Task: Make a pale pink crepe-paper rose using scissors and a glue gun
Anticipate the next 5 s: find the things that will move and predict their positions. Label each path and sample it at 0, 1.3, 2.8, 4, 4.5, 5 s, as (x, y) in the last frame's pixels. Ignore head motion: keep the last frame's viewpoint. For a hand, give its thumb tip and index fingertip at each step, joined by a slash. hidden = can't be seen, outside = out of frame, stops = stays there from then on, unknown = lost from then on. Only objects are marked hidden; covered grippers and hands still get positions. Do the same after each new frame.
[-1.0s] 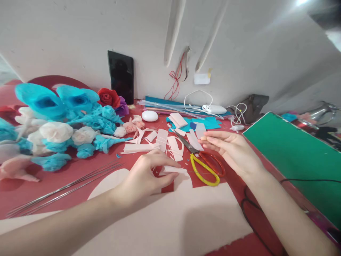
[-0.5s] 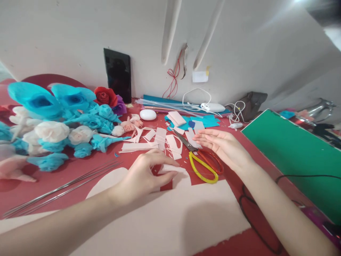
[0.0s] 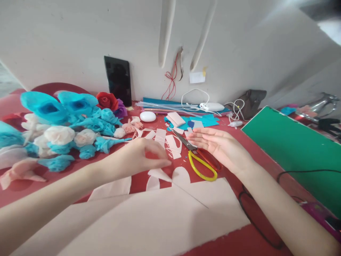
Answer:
left hand: (172, 164)/(170, 168) (195, 137)/(199, 143) (202, 127)/(199, 131) (198, 128)/(202, 130) (186, 136)/(190, 137) (175, 130)/(167, 138)
right hand: (203, 136)/(196, 131) (201, 133)/(198, 127) (210, 152)/(210, 153) (217, 127)/(209, 123) (215, 129)/(212, 122) (212, 130)/(209, 125)

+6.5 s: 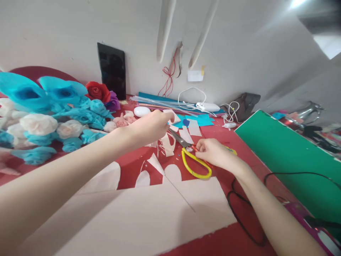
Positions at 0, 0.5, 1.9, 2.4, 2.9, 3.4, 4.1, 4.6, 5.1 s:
scissors with yellow and red handles: (191, 151) (197, 128) (225, 118) (228, 116) (225, 118) (219, 120) (205, 133) (192, 154) (198, 173)
left hand: (173, 128)/(173, 122) (203, 136)/(196, 148) (180, 130)/(168, 139) (187, 126)/(193, 127) (184, 114)/(174, 129) (197, 136)/(195, 144) (174, 114)/(174, 120) (173, 123)/(172, 120) (198, 143)/(213, 129)
right hand: (194, 151)/(196, 149) (202, 135)/(205, 136) (212, 121)/(217, 125) (216, 119)/(217, 122) (213, 119)/(212, 124) (206, 124)/(205, 126) (200, 137)/(202, 143) (193, 145)/(192, 145) (190, 108)/(180, 107)

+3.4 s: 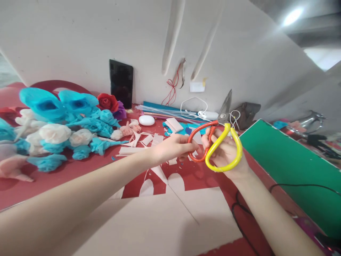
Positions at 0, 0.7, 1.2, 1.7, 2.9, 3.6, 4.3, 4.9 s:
scissors with yellow and red handles: (222, 133) (209, 143) (197, 164) (204, 177) stops
pale pink paper rose on a wire stem: (160, 174) (160, 174) (160, 174) (160, 174) (160, 174) (157, 171) (198, 165) (200, 165)
left hand: (201, 147)/(199, 154) (179, 124)/(178, 130) (177, 133)/(176, 129) (202, 154)/(216, 140) (190, 152)/(200, 135) (159, 134)/(160, 128) (194, 170)/(216, 151) (199, 176)/(216, 168)
right hand: (209, 135)/(208, 137) (203, 147)/(206, 152) (196, 154)/(196, 154) (194, 120)/(184, 118) unknown

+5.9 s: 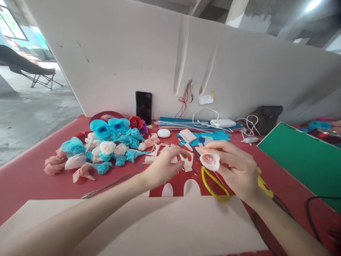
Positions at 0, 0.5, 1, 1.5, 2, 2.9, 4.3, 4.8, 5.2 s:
pale pink paper rose on a wire stem: (210, 160) (208, 155) (210, 154) (204, 144) (209, 148) (206, 150) (205, 148) stops
pale pink crepe-paper petal: (192, 188) (192, 189) (192, 189) (197, 172) (196, 144) (197, 148) (198, 146) (196, 139) (197, 136)
left hand: (186, 161)/(192, 158) (195, 186)/(193, 194) (192, 185)/(196, 191) (192, 163)/(192, 164) (200, 152)/(207, 158) (206, 159)/(207, 170) (207, 162)/(210, 158) (198, 149)/(204, 151) (197, 146)/(201, 145)
right hand: (207, 158)/(200, 154) (202, 163)/(204, 163) (203, 160)/(204, 161) (203, 159)/(205, 160) (201, 164)/(202, 160) (199, 167)/(202, 164) (199, 170)/(194, 152) (199, 162)/(198, 163) (198, 163)/(195, 161)

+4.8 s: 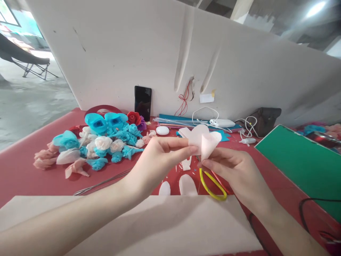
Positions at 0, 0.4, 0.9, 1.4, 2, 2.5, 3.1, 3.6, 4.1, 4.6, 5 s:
pale pink paper rose on a wire stem: (209, 145) (206, 147) (206, 146) (208, 144) (208, 143) (207, 144) (204, 142) (205, 153) (200, 176) (212, 190) (215, 188)
pale pink crepe-paper petal: (198, 137) (198, 135) (199, 139) (198, 138) (199, 143) (198, 143) (196, 143) (196, 156) (201, 181) (209, 195) (215, 191)
left hand: (200, 148)/(206, 150) (199, 145)/(203, 144) (201, 149)/(206, 151) (200, 152)/(205, 156) (206, 156)/(213, 153) (205, 155)/(212, 151) (203, 156)/(212, 155) (201, 168)/(208, 136) (201, 186)/(221, 167) (200, 186)/(219, 196) (201, 188)/(213, 194)
right hand: (200, 161)/(199, 163) (199, 163)/(196, 160) (199, 163)/(195, 151) (199, 161)/(195, 148) (200, 161)/(195, 149) (198, 160)/(200, 145) (200, 162)/(198, 160) (207, 174)/(207, 178) (211, 193)/(206, 193) (215, 198)/(214, 197) (217, 196)/(214, 192)

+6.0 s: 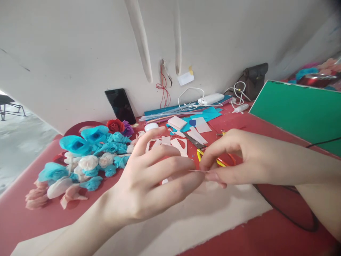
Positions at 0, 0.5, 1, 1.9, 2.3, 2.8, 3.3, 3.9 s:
pale pink paper rose on a wire stem: (200, 173) (201, 177) (203, 178) (203, 178) (202, 177) (201, 176) (202, 178) (205, 183)
pale pink crepe-paper petal: (198, 171) (201, 175) (203, 177) (203, 177) (202, 175) (201, 173) (201, 177) (204, 182)
left hand: (190, 181)/(200, 179) (193, 179)/(197, 187) (193, 180)/(198, 189) (191, 179)/(202, 186) (196, 176)/(203, 184) (196, 177)/(202, 180) (194, 179)/(200, 191) (189, 191)/(198, 198)
right hand: (205, 178)/(206, 185) (207, 182)/(207, 184) (205, 184)/(206, 184) (204, 183)/(201, 185) (205, 180)/(206, 189) (205, 182)/(203, 184) (204, 185)/(198, 182) (213, 186)/(201, 177)

